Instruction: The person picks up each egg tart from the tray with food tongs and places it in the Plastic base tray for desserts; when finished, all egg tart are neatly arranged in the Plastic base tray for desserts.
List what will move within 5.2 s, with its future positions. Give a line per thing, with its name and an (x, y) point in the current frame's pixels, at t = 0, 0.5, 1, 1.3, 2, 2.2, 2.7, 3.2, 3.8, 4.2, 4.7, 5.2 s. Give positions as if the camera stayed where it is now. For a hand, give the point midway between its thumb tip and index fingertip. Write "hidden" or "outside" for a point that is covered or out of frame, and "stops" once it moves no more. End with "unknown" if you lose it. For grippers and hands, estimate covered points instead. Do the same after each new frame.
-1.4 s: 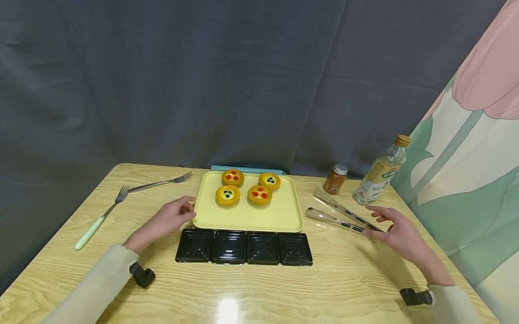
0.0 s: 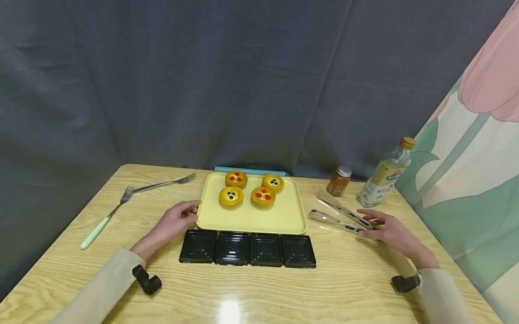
metal food tongs: (345, 216) (343, 215) (342, 212) (340, 208) (322, 208) (316, 208) (300, 207) (292, 204) stops
right hand: (364, 220) (358, 223) (358, 220) (357, 215) (339, 215) (333, 214) (320, 213) (313, 211) (307, 209) (308, 209) (308, 210) (311, 212)

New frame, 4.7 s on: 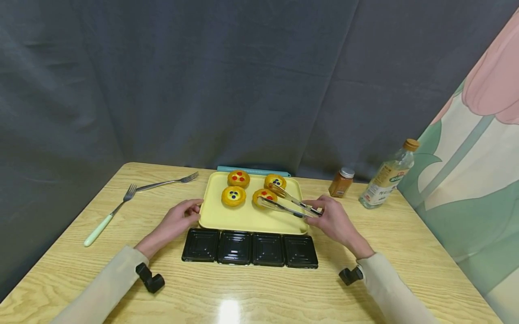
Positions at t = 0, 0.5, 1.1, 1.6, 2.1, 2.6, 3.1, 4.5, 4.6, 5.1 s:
metal food tongs: (289, 203) (293, 205) (300, 209) (312, 220) (321, 231) (330, 245) (339, 253) (341, 259) (341, 256) (332, 237)
egg tart with red berries: (264, 199) (267, 200) (272, 202) (280, 211) (286, 217) (292, 229) (299, 238) (301, 245) stops
right hand: (310, 210) (313, 213) (321, 218) (332, 229) (340, 239) (348, 252) (356, 262) (359, 270) (359, 266) (350, 246)

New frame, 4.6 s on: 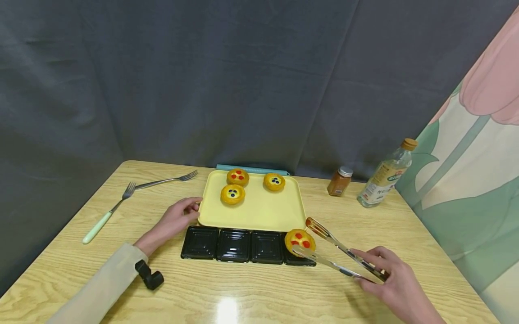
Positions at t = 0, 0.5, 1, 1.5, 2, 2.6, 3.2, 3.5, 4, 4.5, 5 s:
metal food tongs: (339, 254) (330, 235) (322, 217) (313, 205) (305, 199) (300, 192) (294, 189) (293, 189) (293, 189) (295, 189) (297, 194)
right hand: (357, 264) (348, 243) (340, 225) (333, 214) (325, 208) (319, 201) (313, 198) (312, 198) (312, 198) (314, 198) (316, 204)

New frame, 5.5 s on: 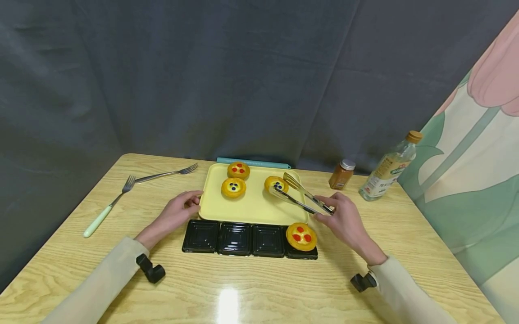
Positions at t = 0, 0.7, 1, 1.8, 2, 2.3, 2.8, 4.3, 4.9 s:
metal food tongs: (302, 196) (306, 213) (309, 221) (306, 239) (305, 241) (305, 244) (306, 247) (294, 234) (284, 214)
egg tart with blueberries: (277, 186) (277, 199) (277, 206) (271, 224) (270, 226) (269, 231) (268, 234) stops
right hand: (322, 207) (327, 222) (329, 231) (327, 248) (327, 251) (326, 256) (325, 257) (317, 241) (305, 221)

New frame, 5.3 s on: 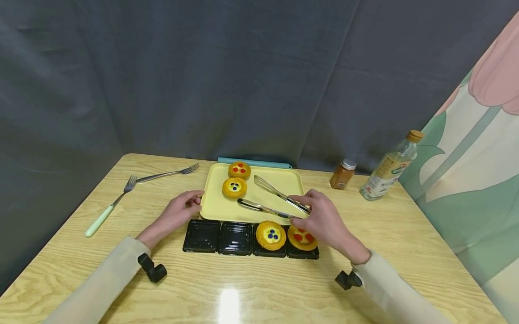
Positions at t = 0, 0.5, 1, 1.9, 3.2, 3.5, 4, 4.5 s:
metal food tongs: (274, 201) (267, 194) (261, 191) (258, 191) (265, 200) (266, 209) (269, 224) (272, 234)
egg tart with blueberries: (234, 188) (234, 188) (234, 188) (235, 188) (237, 194) (235, 201) (234, 215) (236, 225)
right hand: (296, 209) (288, 203) (282, 200) (278, 200) (287, 209) (289, 218) (291, 232) (294, 240)

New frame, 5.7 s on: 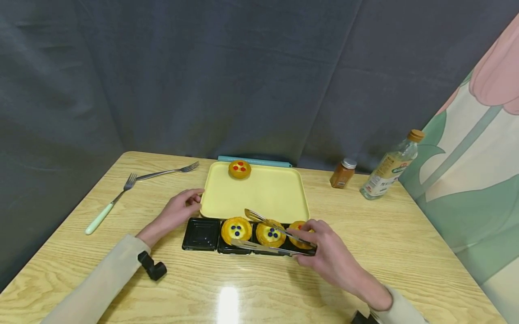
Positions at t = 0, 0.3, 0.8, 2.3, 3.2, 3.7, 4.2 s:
metal food tongs: (273, 237) (274, 232) (277, 219) (270, 181) (261, 174) (257, 172) (257, 173)
right hand: (296, 244) (298, 240) (299, 228) (291, 188) (282, 181) (278, 180) (277, 180)

